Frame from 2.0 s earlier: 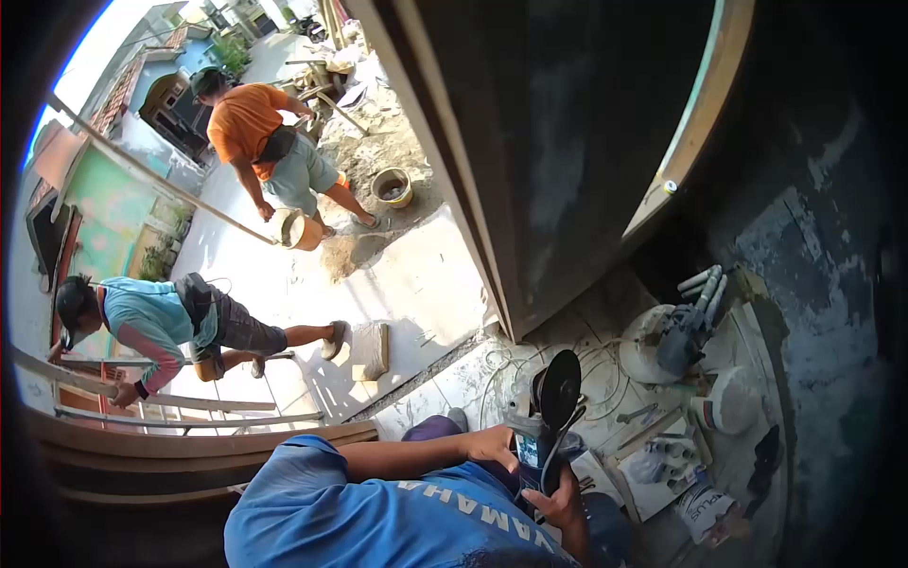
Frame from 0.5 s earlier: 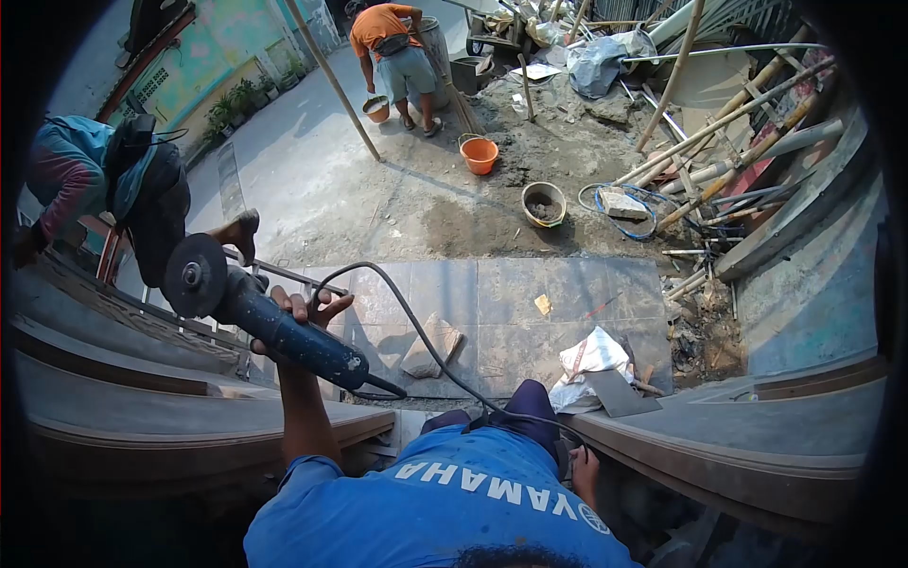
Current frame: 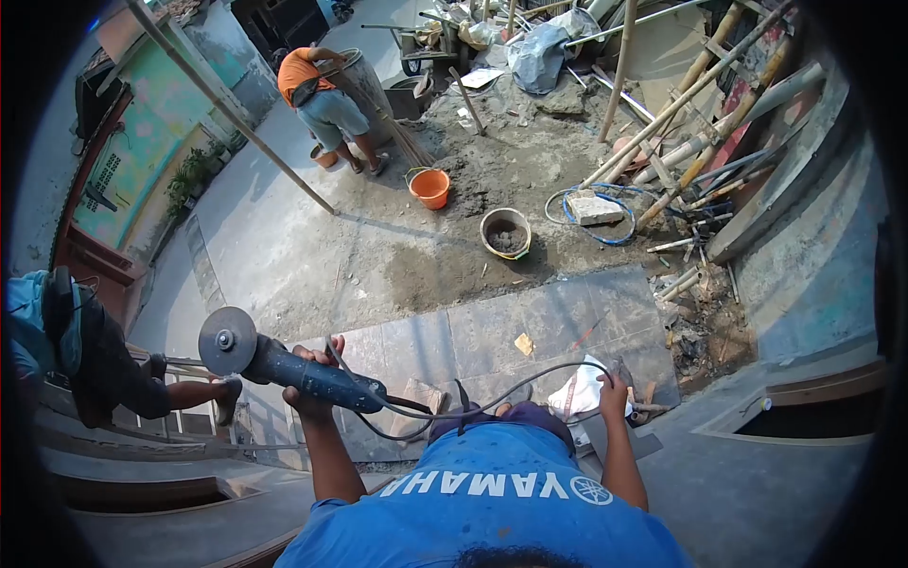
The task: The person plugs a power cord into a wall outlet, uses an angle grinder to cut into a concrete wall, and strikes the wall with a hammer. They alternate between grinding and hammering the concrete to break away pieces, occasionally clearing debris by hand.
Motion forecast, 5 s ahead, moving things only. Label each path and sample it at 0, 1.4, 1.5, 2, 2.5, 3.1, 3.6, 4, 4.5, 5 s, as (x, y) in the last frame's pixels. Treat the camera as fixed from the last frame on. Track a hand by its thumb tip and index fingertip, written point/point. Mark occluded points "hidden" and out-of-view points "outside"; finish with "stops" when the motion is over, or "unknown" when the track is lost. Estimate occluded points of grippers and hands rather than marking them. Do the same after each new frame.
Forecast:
blue angle grinder: (291, 369) (721, 185) (738, 202) (782, 189) (786, 186) (795, 199) (802, 250) (794, 249) stops
black power cord with plug: (497, 398) (710, 237) (723, 247) (753, 260) (763, 264) (777, 272) (782, 311) (740, 304) (744, 333) (744, 298)
left hand: (289, 397)/(305, 363) (713, 175)/(726, 202) (729, 190)/(740, 218) (779, 181)/(784, 201) (785, 180)/(787, 198) (797, 198)/(795, 207) (807, 246)/(797, 257) (801, 249)/(786, 255) stops
right hand: (607, 376)/(600, 382) (725, 246)/(728, 248) (744, 245)/(746, 247) (761, 308)/(760, 311) (767, 321)/(762, 329) (787, 318)/(784, 318) (783, 342)/(783, 336) (776, 348)/(775, 341) stops

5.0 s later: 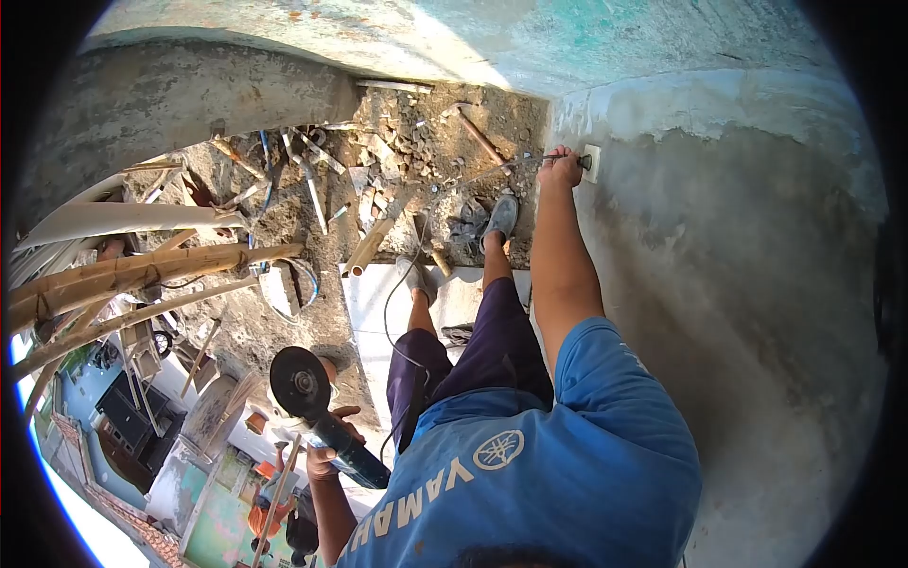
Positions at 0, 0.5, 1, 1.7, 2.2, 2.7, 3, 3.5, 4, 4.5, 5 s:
blue angle grinder: (329, 430) (332, 426) (336, 341) (406, 201) (426, 175) (428, 217) (431, 254) (412, 205) (464, 175) (463, 173) (457, 163)
black power cord with plug: (428, 216) (475, 223) (512, 155) stops
claw hammer with wooden handle: (480, 138) (480, 138) (480, 138) (480, 138) (498, 165) hidden hidden hidden hidden hidden hidden
left hand: (334, 455)/(343, 417) (333, 448)/(344, 413) (333, 359)/(353, 328) (410, 208)/(422, 201) (439, 182)/(430, 169) (444, 225)/(433, 210) (444, 262)/(428, 241) (427, 211)/(402, 204) (419, 249)/(414, 253) (436, 256)/(430, 259) (409, 263)/(405, 260)
right hand: (577, 151)/(570, 150) (578, 152)/(571, 154) (435, 231)/(453, 210) (466, 138)/(483, 123) (473, 136)/(475, 130) (459, 177)/(461, 168) (451, 168)/(450, 151) (419, 212)/(407, 201) (448, 167)/(448, 161) (447, 166)/(448, 160) (446, 158)/(441, 141)

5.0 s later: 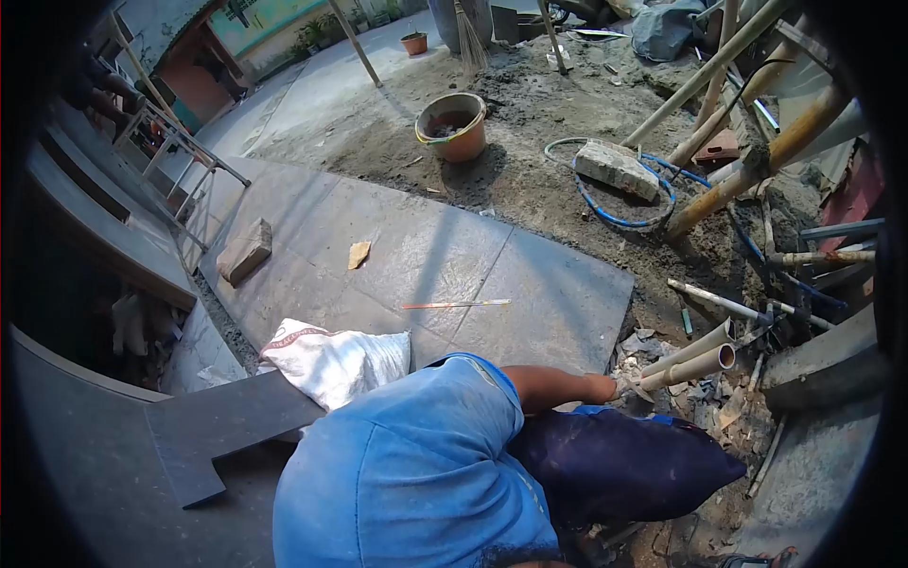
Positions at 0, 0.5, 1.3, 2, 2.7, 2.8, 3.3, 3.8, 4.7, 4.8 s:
blue angle grinder: (752, 561) (753, 549) (708, 546) (703, 536) (683, 560) (681, 561) (686, 554) (688, 549) stops
left hand: (605, 402)/(606, 394) (757, 457)/(756, 442) (684, 563)/(688, 555) (686, 550)/(687, 545) outside/(662, 554) outside/(661, 554) (659, 565)/(663, 561) outside/(668, 560) stops
right hand: (779, 559)/(788, 552) (770, 537)/(764, 538) (715, 544)/(712, 546) (699, 557)/(688, 562) (697, 554)/outside (696, 556)/outside (692, 544)/(688, 551) stops

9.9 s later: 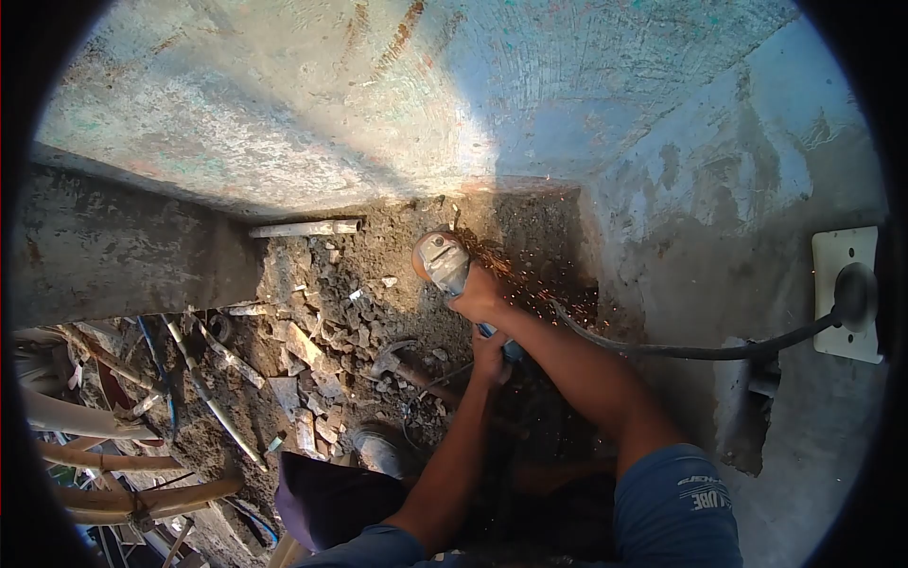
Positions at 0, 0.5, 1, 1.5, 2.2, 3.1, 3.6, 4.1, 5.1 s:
blue angle grinder: (463, 287) (462, 288) (463, 288) (462, 288) (464, 289) (462, 299) (377, 345) (214, 514) (196, 476)
right hand: (455, 301)/(472, 278) (455, 303)/(474, 276) (454, 303)/(473, 274) (456, 302)/(476, 277) (455, 303)/(474, 277) (452, 317)/(477, 288) (361, 368)/(385, 315) (231, 544)/(208, 485) (209, 523)/(207, 490)

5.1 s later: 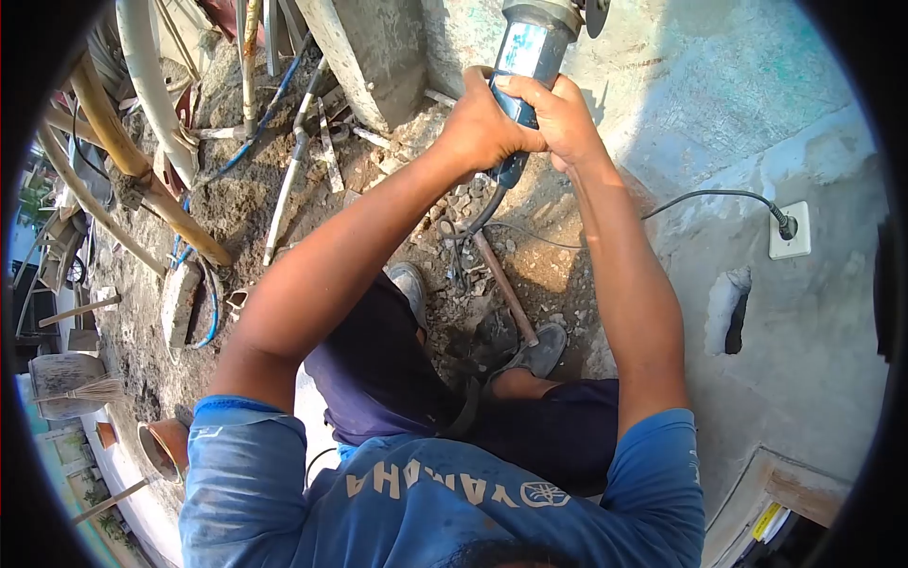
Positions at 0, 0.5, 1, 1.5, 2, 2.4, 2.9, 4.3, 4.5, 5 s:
blue angle grinder: (528, 71) (481, 44) (404, 19) (374, 16) (371, 19) (384, 18) (430, 21) (438, 22) stops
claw hammer with wooden handle: (501, 280) (501, 280) (498, 269) (534, 268) (560, 155) (513, 203) (531, 189) (534, 252) stops
left hand: (544, 142)/(490, 78) (512, 90)/(491, 65) (426, 32)/(438, 36) (400, 24)/(409, 23) (396, 22)/(410, 27) (398, 31)/(413, 28) (433, 33)/(449, 29) (444, 34)/(441, 22) (446, 33)/(437, 25) (446, 33)/(430, 28)
right hand: (508, 83)/(502, 84) (535, 167)/(543, 176) (502, 298)/(509, 294) (570, 282)/(572, 267) (581, 205)/(595, 200) (542, 238)/(553, 224) (559, 228)/(571, 224) (574, 198)/(573, 195) (580, 187)/(577, 182) (589, 186)/(593, 184)

